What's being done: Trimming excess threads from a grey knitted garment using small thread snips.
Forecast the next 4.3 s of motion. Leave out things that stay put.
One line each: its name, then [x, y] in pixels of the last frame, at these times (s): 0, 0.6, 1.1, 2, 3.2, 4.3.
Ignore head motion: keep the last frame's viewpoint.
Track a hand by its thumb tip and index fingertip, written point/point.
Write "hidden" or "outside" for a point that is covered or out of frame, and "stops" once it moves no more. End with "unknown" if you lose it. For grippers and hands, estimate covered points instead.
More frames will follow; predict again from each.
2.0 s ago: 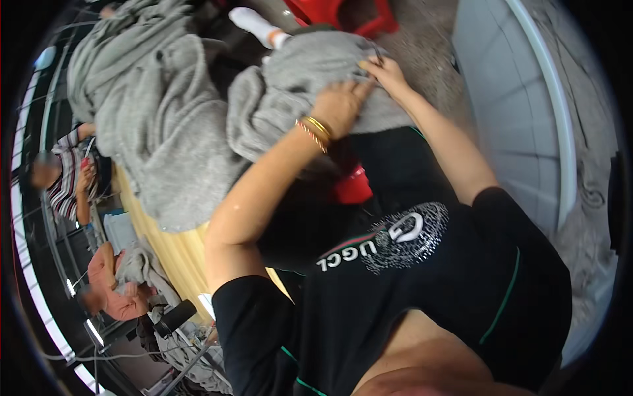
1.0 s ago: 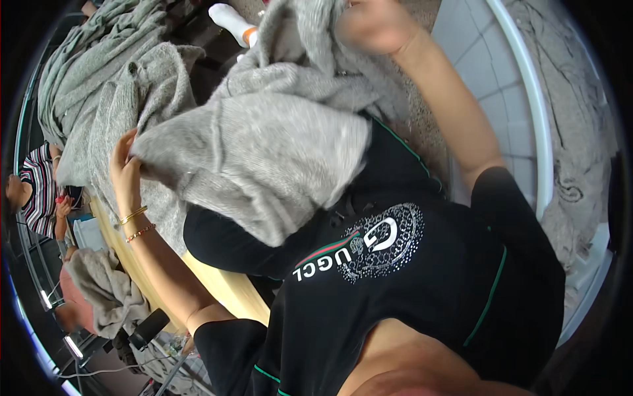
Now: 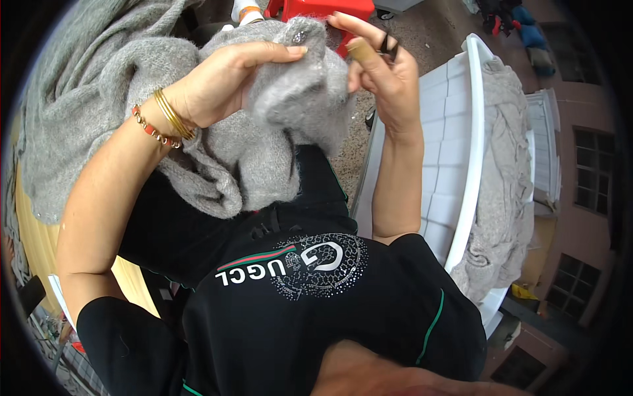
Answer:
grey knitted cardigan: [262, 129] [258, 144] [272, 148] [274, 152] [294, 145] [309, 103]
small black thread snips: [388, 48] [409, 27] hidden hidden hidden [542, 122]
left hand: [291, 41]/[313, 51] [306, 66]/[312, 84] [302, 120]/[307, 124] [314, 108]/[313, 116] [354, 105]/[358, 119] outside
right hand: [364, 36]/[346, 20] [403, 24]/[383, 23] [435, 24]/[423, 17] [442, 37]/[420, 23] [521, 19]/[512, 8] [541, 104]/[533, 91]

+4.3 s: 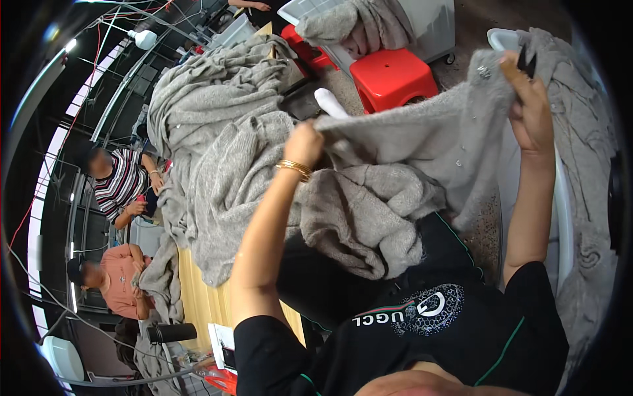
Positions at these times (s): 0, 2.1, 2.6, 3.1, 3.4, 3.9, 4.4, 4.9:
grey knitted cardigan: [386, 183] [424, 174] [398, 171] [377, 168] [363, 177] [364, 166] [350, 164] [339, 158]
small black thread snips: [526, 64] hidden hidden hidden hidden [397, 161] [386, 176] [390, 170]
left hand: [310, 133]/[310, 128] [374, 200]/[380, 187] unknown

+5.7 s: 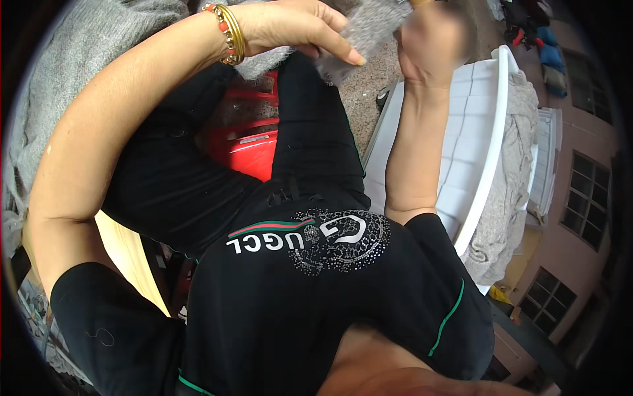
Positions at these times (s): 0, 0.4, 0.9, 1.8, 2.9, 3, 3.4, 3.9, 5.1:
grey knitted cardigan: [361, 32] [375, 26] [360, 2] [376, 3] [293, 33] [285, 34] [301, 61] [306, 71] [327, 59]
small black thread snips: hidden hidden hidden hidden [442, 45] [443, 51] [401, 64] [397, 79] [364, 83]
left hand: [364, 61]/[359, 62] [363, 66]/[370, 54] [346, 74]/[352, 68] [355, 25]/[343, 31] [149, 24]/[162, 23] [160, 20]/[171, 21] [236, 40]/[237, 39] [322, 75]/[328, 66] [332, 54]/[333, 61]

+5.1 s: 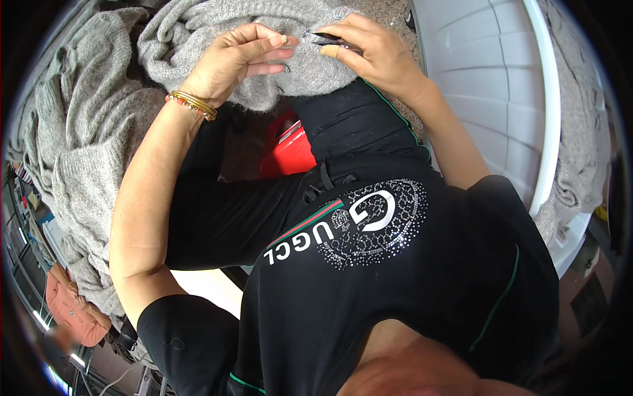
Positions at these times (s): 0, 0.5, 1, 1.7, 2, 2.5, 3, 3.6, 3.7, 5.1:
grey knitted cardigan: [277, 45] [265, 34] [263, 34] [266, 41] [284, 55] [314, 59] [306, 57] [242, 22] [241, 15] [75, 121]
small black thread snips: [333, 41] [319, 44] [321, 48] [352, 26] [363, 19] [382, 7] [381, 3] hidden hidden outside
left hand: [276, 38]/[286, 40] [281, 45]/[290, 49] [290, 59]/[296, 63] [292, 94]/[292, 78] [295, 83]/[292, 76] [280, 79]/[284, 79] [278, 86]/[286, 80] [228, 30]/[217, 4] [213, 31]/[207, 10] [26, 250]/[26, 254]
right hand: [328, 51]/[320, 30] [320, 52]/[315, 36] [327, 55]/[322, 41] [349, 37]/[347, 13] [353, 27]/[355, 28] [373, 12]/[372, 14] [373, 6]/[374, 10] [429, 41]/[414, 25] [476, 60]/[453, 35] outside

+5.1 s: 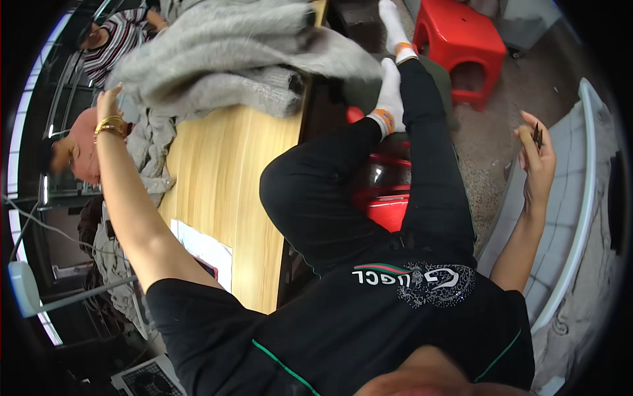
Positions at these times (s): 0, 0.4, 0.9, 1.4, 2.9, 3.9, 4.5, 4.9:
small black thread snips: [537, 137] [523, 41] [611, 201] hidden hidden [535, 111] [595, 174] [593, 168]
grey knitted cardigan: hidden [601, 283] [601, 283] [601, 283] [421, 150] [520, 201] [502, 187] [501, 181]
left hand: [114, 88]/[107, 92] [283, 19]/[275, 2] [335, 68]/[336, 39] [350, 76]/[354, 45] outside [455, 86]/[456, 84] [519, 120]/[516, 121] [514, 145]/[511, 137]
right hand: [522, 120]/[519, 105] [526, 56]/[519, 52] unknown

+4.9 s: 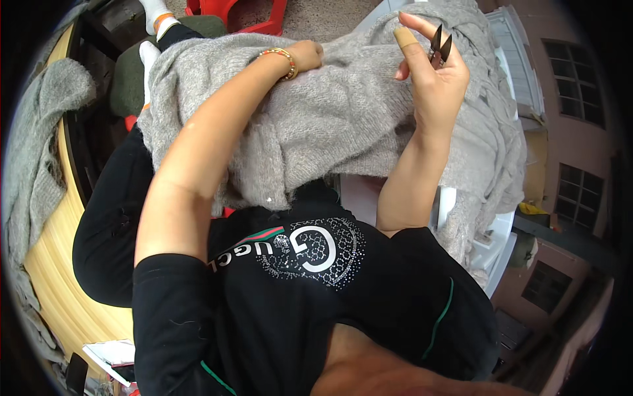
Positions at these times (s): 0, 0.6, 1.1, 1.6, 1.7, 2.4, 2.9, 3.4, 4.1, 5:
small black thread snips: [439, 48] [316, 15] [216, 82] [235, 69] [231, 74] [218, 77] [182, 112] [161, 157] outside hidden
grey knitted cardigan: [316, 109] [220, 112] [212, 124] [221, 132] [219, 133] [218, 135] [201, 137] [206, 109] [233, 110] [224, 59]
left hand: [322, 65]/[318, 59] [70, 58]/[86, 49] [60, 138]/[81, 105] [68, 156]/[82, 119] [70, 157]/[83, 121] [87, 147]/[92, 119] [90, 148]/[97, 118] [85, 148]/[91, 119] [127, 91]/[145, 57] unknown
right hand: [400, 31]/[402, 17] [283, 26]/outside [197, 93]/[189, 71] [211, 82]/[203, 64] [208, 85]/[199, 67] [196, 91]/[188, 74] [161, 125]/[146, 111] [161, 159]/[151, 152] outside unknown

